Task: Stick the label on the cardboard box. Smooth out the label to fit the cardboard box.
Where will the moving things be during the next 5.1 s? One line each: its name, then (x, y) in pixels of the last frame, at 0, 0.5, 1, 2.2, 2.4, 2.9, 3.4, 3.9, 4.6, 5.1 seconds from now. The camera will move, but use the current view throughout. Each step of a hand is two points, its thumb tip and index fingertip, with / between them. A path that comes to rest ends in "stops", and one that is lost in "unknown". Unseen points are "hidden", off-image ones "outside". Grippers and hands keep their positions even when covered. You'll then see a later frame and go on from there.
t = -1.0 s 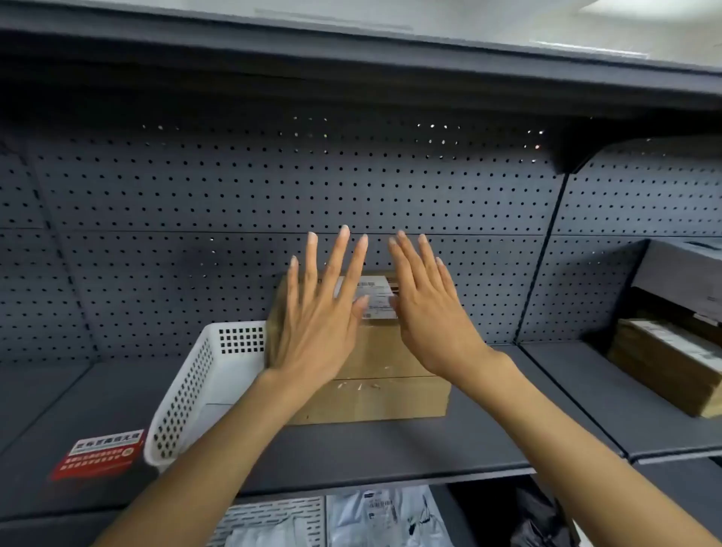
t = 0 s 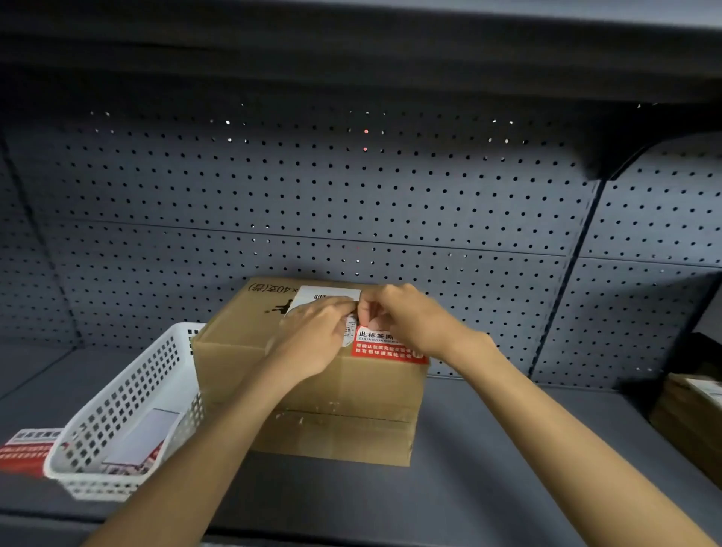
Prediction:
red and white sticker label: (388, 344) (390, 340) (376, 348) (302, 436) (303, 428) (314, 417) (312, 411) (311, 410) (311, 410) (318, 410)
left hand: (345, 309)/(359, 294) (343, 311)/(358, 300) (321, 301)/(335, 306) (268, 414)/(269, 427) (269, 409)/(272, 413) (289, 400)/(278, 410) (292, 397)/(272, 410) (301, 401)/(312, 399) (296, 415)/(313, 418) (276, 411)/(297, 410)
right hand: (376, 318)/(366, 326) (392, 306)/(376, 316) (381, 309)/(355, 307) (318, 420)/(336, 417) (326, 404)/(335, 417) (337, 397)/(349, 415) (333, 398)/(354, 412) (326, 392)/(314, 411) (324, 408)/(315, 425) (358, 405)/(338, 413)

